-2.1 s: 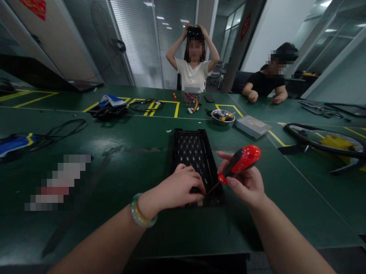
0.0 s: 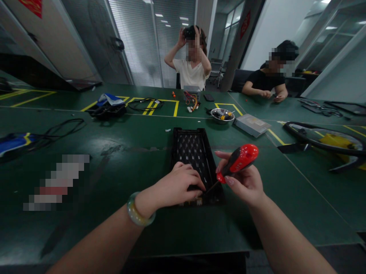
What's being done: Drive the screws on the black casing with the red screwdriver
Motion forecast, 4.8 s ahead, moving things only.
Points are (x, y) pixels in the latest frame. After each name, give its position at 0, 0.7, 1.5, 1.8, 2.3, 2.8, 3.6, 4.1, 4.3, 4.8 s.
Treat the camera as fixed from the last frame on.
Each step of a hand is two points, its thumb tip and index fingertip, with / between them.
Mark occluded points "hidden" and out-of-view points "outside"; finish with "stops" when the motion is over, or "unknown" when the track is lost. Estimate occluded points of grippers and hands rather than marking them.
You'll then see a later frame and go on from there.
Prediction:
left hand: (202, 194)/(206, 193) (206, 202)/(207, 194) (207, 202)/(206, 196) (205, 202)/(206, 195) (202, 177)/(201, 179) (200, 169)/(199, 173) (197, 166)/(199, 169) stops
right hand: (224, 178)/(219, 160) (223, 179)/(218, 160) (223, 179)/(217, 159) (223, 178)/(218, 156) (223, 179)/(222, 156) (226, 178)/(217, 156) (229, 174)/(221, 144) (227, 174)/(227, 159) (230, 168)/(228, 156) (231, 167)/(225, 149)

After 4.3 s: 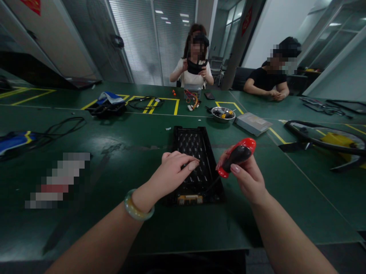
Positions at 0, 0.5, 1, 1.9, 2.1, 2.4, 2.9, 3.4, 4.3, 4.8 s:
red and black screwdriver: (231, 160) (231, 160) (235, 161) (235, 159) (235, 159) (241, 157) (243, 155) (230, 155) (204, 158) (201, 161)
left hand: (197, 164)/(200, 163) (197, 165)/(199, 165) (195, 165)/(198, 165) (202, 193)/(204, 196) (201, 195)/(204, 198) (202, 195)/(204, 198) (202, 195)/(205, 198) (187, 156)/(189, 159) (175, 145)/(179, 143) (176, 147)/(178, 145)
right hand: (231, 166)/(229, 155) (232, 166)/(226, 148) (226, 167)/(225, 143) (226, 164)/(227, 145) (227, 164)/(227, 145) (232, 158)/(233, 141) (235, 155)/(236, 140) (221, 158)/(225, 149) (213, 162)/(200, 152) (209, 163)/(197, 157)

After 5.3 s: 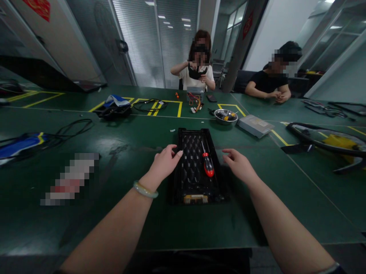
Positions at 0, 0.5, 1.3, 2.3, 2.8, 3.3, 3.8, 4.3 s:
red and black screwdriver: (207, 161) (207, 161) (238, 169) (307, 176) (318, 180) stops
black perforated casing: (197, 161) (196, 162) (230, 171) (296, 176) (306, 180) (309, 181) stops
left hand: (180, 152)/(176, 147) (181, 154)/(180, 152) (179, 148)/(178, 162) (180, 150)/(179, 158) (180, 149)/(179, 158) (179, 150)/(180, 155) (183, 149)/(183, 154) (200, 167)/(194, 170)
right hand: (223, 156)/(221, 151) (217, 168)/(212, 151) (252, 172)/(246, 160) (321, 174)/(320, 170) (326, 183)/(326, 175) (331, 174)/(345, 172) (230, 145)/(225, 148) (196, 169)/(196, 171)

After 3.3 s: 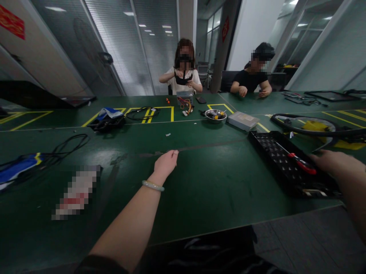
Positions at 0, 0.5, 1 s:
left hand: (177, 151)/(178, 156) (180, 150)/(181, 155) (198, 164)/(192, 167)
right hand: (308, 154)/(319, 151) (221, 140)/(217, 144) (194, 166)/(195, 168)

